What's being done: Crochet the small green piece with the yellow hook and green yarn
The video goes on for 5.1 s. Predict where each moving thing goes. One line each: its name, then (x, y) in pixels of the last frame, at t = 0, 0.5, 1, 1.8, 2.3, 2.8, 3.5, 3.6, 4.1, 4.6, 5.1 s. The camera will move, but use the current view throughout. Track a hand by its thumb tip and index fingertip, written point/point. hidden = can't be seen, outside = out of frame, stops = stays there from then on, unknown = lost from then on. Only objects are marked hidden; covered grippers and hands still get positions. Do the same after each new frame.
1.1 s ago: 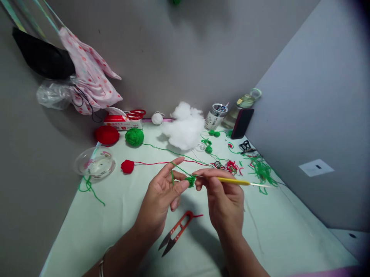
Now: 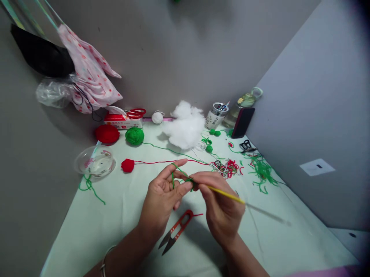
yellow-handled crochet hook: (226, 195) (227, 185) (224, 171) (222, 182) (219, 186) (226, 175) (217, 222) (203, 220) (225, 196) (227, 183) (228, 174)
left hand: (196, 182)/(187, 162) (194, 178)/(192, 165) (191, 181)/(193, 169) (195, 181)/(191, 165) (191, 176)/(189, 162) (190, 173)/(191, 164) (192, 180)/(186, 163) (193, 180)/(189, 163) (195, 180)/(189, 162) (194, 179)/(192, 165) (196, 184)/(194, 166)
right hand: (196, 184)/(190, 178) (203, 178)/(197, 178) (215, 169)/(208, 174) (195, 179)/(199, 176) (195, 178)/(195, 175) (212, 173)/(204, 175) (197, 191)/(185, 187) (195, 191)/(184, 186) (198, 184)/(190, 179) (205, 176)/(198, 176) (214, 172)/(206, 176)

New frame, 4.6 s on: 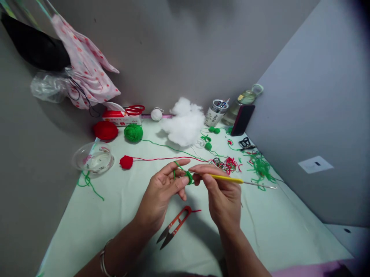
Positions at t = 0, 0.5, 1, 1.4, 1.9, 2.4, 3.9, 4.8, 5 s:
yellow-handled crochet hook: (225, 178) (226, 170) (224, 178) (227, 174) (224, 167) (229, 204) (232, 176) (237, 189) (219, 213)
right hand: (204, 172)/(196, 171) (213, 168)/(205, 172) (205, 174)/(196, 175) (208, 170)/(202, 172) (214, 166)/(205, 172) (199, 187)/(188, 183) (211, 173)/(200, 173) (211, 182)/(200, 180) (195, 188)/(185, 185)

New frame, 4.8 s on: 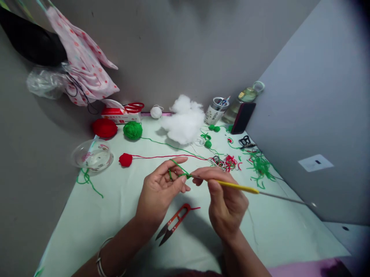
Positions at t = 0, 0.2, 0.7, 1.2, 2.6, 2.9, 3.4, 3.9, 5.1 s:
yellow-handled crochet hook: (236, 186) (218, 211) (229, 184) (223, 175) (211, 214) (237, 179) (238, 179) (228, 172) (232, 173)
right hand: (210, 179)/(199, 177) (194, 186)/(184, 182) (202, 174)/(194, 173) (205, 170)/(198, 169) (192, 186)/(184, 180) (213, 174)/(203, 174) (208, 173)/(200, 170) (209, 168)/(200, 168) (214, 170)/(205, 171)

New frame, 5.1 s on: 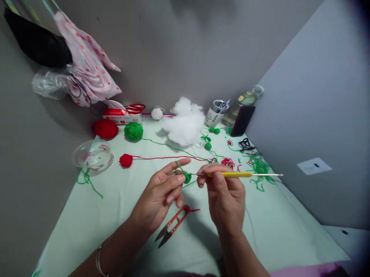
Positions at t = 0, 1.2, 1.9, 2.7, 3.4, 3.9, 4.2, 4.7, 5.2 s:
yellow-handled crochet hook: (232, 175) (225, 178) (222, 170) (230, 172) (241, 188) (218, 198) (220, 176) (185, 201) (168, 210)
small green crochet piece: (187, 178) (190, 180) (191, 184) (187, 180) (185, 177) (188, 179) (192, 180) (170, 188) (166, 193)
left hand: (189, 173)/(190, 160) (194, 177)/(193, 162) (194, 183)/(195, 164) (188, 177)/(189, 163) (190, 175)/(192, 162) (190, 175)/(191, 162) (195, 176)/(194, 172) (174, 177)/(173, 182) (165, 184)/(165, 186)
right hand: (214, 172)/(205, 173) (204, 173)/(197, 172) (211, 169)/(202, 173) (215, 171)/(203, 174) (211, 179)/(201, 175) (200, 179)/(194, 174) (203, 171)/(196, 173) (185, 187)/(182, 191) (167, 204)/(166, 208)

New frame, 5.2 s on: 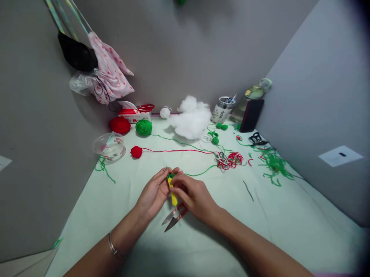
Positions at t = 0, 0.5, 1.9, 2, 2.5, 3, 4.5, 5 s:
yellow-handled crochet hook: (173, 193) (170, 197) (174, 198) (169, 199) (169, 202) (169, 203) (164, 209) (164, 206)
small green crochet piece: (171, 177) (172, 180) (177, 179) (176, 179) (175, 184) (178, 186) (172, 184) (173, 184)
left hand: (171, 169)/(171, 171) (171, 172)/(171, 175) (177, 178)/(175, 175) (177, 178)/(175, 176) (179, 180)/(176, 177) (180, 181)/(177, 178) (183, 189)/(177, 188) (181, 185)/(175, 184)
right hand: (173, 187)/(171, 190) (173, 182)/(170, 180) (177, 181)/(178, 176) (177, 181)/(177, 176) (176, 181)/(175, 182) (178, 180)/(179, 181) (178, 174)/(180, 179) (179, 172)/(183, 176)

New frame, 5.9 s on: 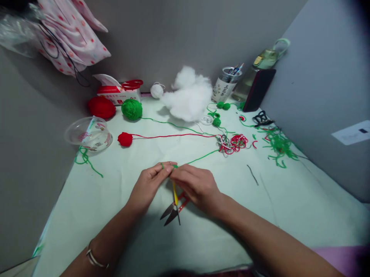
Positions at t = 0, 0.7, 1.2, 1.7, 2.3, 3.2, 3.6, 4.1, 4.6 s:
yellow-handled crochet hook: (175, 193) (177, 192) (181, 204) (181, 206) (183, 207) (181, 197) stops
small green crochet piece: (175, 167) (171, 167) (177, 174) (175, 177) (178, 181) (175, 171) stops
left hand: (176, 169)/(177, 170) (175, 175)/(169, 175) (171, 173)/(174, 176) (169, 174)/(173, 176) (173, 177)/(178, 183) (172, 172)/(173, 177) stops
right hand: (176, 177)/(168, 182) (178, 173)/(172, 175) (175, 169)/(174, 171) (175, 173)/(173, 169) (179, 176)/(171, 170) (177, 172)/(172, 171) (179, 171)/(173, 172) (176, 174)/(172, 171) (175, 173)/(174, 174)

